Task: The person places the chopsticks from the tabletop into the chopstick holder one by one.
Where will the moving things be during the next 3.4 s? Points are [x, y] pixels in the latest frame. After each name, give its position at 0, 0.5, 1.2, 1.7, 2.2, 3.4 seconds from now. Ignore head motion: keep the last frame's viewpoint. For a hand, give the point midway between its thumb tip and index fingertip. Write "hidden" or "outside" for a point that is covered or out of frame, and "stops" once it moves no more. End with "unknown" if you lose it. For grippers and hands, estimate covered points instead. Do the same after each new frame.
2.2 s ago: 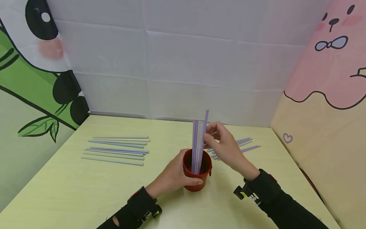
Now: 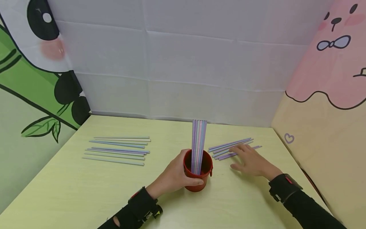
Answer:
purple chopstick: [240, 153] [241, 154] [247, 165] [242, 149] hidden [206, 133]
right hand: [225, 158] [227, 162] [232, 165] [231, 149] unknown

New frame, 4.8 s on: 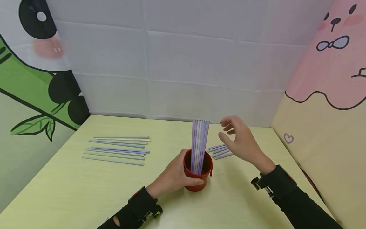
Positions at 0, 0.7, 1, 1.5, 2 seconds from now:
right hand: [215, 129] [221, 141] [222, 147] [224, 154] [224, 158]

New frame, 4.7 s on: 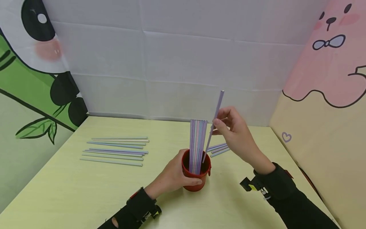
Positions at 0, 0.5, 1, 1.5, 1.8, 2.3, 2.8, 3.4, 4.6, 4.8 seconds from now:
purple chopstick: [213, 127] [207, 140] [204, 147] hidden hidden hidden hidden hidden hidden hidden
light blue chopstick: [229, 150] [229, 150] [229, 150] [229, 150] [229, 150] [229, 150] [229, 150] [229, 150] [236, 160] [235, 151]
right hand: [210, 121] [204, 133] [203, 135] [211, 131] [213, 131] [215, 140] [218, 148] [219, 153] [223, 158] [224, 150]

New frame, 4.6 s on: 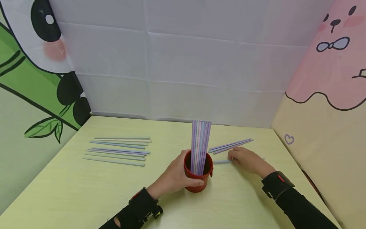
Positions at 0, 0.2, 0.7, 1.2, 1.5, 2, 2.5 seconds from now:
light blue chopstick: [238, 161] [237, 152] [234, 127] [227, 119] [217, 126] [216, 127] [211, 138]
right hand: [225, 159] [226, 151] [228, 123] [223, 115] [214, 120] stops

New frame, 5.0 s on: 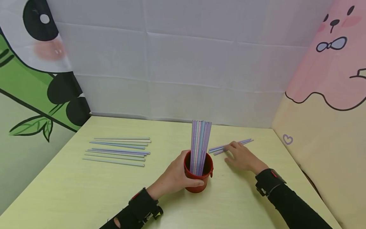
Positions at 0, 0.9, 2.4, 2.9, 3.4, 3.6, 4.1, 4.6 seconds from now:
purple chopstick: [233, 147] [243, 157] [217, 129] [213, 136] [207, 148] [204, 149] hidden hidden
right hand: [219, 154] [224, 154] [216, 115] [211, 121] [210, 123] [211, 122] [224, 114] [225, 130]

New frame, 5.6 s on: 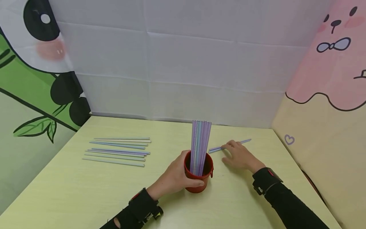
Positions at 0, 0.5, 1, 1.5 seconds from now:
light blue chopstick: [230, 146] [233, 151] [236, 157] [227, 133]
right hand: [216, 152] [220, 154] [222, 155] [222, 135]

